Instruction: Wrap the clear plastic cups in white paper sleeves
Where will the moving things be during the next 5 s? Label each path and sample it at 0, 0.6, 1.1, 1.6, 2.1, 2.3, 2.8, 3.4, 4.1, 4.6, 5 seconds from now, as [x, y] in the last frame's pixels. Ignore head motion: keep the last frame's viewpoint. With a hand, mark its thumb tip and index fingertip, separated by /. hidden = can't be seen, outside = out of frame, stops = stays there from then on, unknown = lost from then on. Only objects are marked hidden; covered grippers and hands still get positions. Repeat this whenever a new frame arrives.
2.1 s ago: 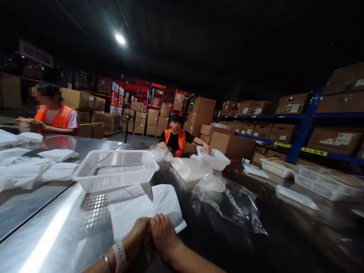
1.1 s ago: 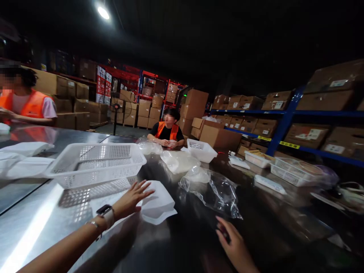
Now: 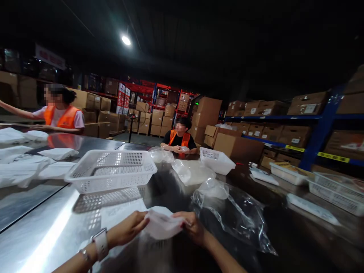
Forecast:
white paper sleeve: [163, 224] [164, 233] [163, 230] [164, 235] [167, 238] [165, 231] [163, 223] [162, 224] [159, 225] stops
left hand: [153, 216]/[154, 229] [145, 245]/[158, 243] [140, 239]/[155, 235] [143, 237]/[157, 233] [148, 238]/[155, 237] [146, 234]/[154, 234] [137, 238]/[155, 230] [143, 224]/[148, 221] [144, 221]/[140, 234] [145, 222]/[140, 236] [146, 222]/[143, 234]
right hand: [183, 225]/[171, 222] [189, 246]/[178, 225] [183, 234]/[181, 230] [183, 248]/[185, 250] [193, 256]/[189, 248] [187, 242]/[184, 227] [192, 218]/[191, 222] [178, 255]/[183, 240] [183, 233]/[180, 231] [182, 232]/[179, 231] [181, 231]/[180, 234]

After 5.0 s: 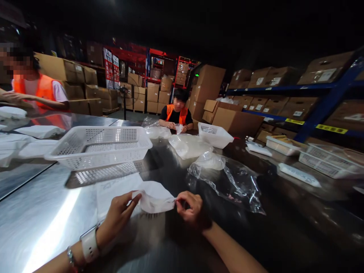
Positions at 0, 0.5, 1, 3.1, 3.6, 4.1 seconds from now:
white paper sleeve: [155, 197] [158, 200] [158, 204] [157, 204] [150, 201] hidden
left hand: [141, 195]/[139, 205] [138, 199]/[144, 197] [140, 201]/[145, 198] [152, 209]/[151, 202] [142, 199]/[157, 192] [115, 167]/[114, 162]
right hand: [178, 201]/[176, 203] [188, 212]/[191, 216] [164, 238]/[160, 198] [167, 196]/[171, 193] [168, 196]/[171, 186] [174, 188]/[172, 185]

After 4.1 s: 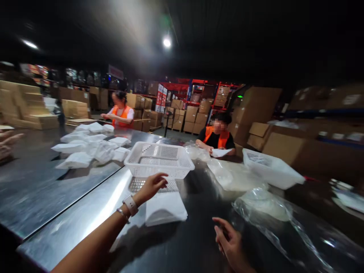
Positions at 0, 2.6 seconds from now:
right hand: [214, 220]/[210, 216] [188, 238]/[180, 233]

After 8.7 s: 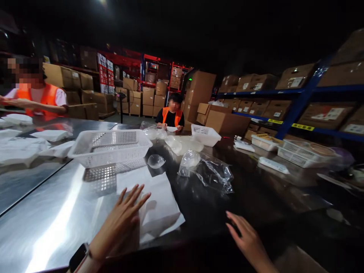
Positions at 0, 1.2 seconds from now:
left hand: [128, 215]/[149, 198] [139, 207]/[138, 218]
right hand: [228, 225]/[225, 218] [176, 201]/[175, 214]

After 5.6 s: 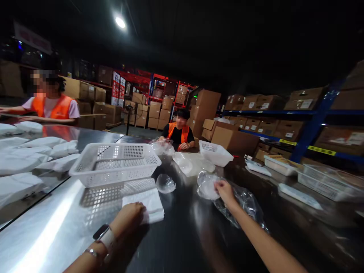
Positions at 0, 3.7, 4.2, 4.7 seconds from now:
white paper sleeve: [146, 205] [163, 197] [167, 207] [168, 215]
right hand: [213, 176]/[214, 183] [153, 214]/[151, 217] [251, 244]/[250, 242] unknown

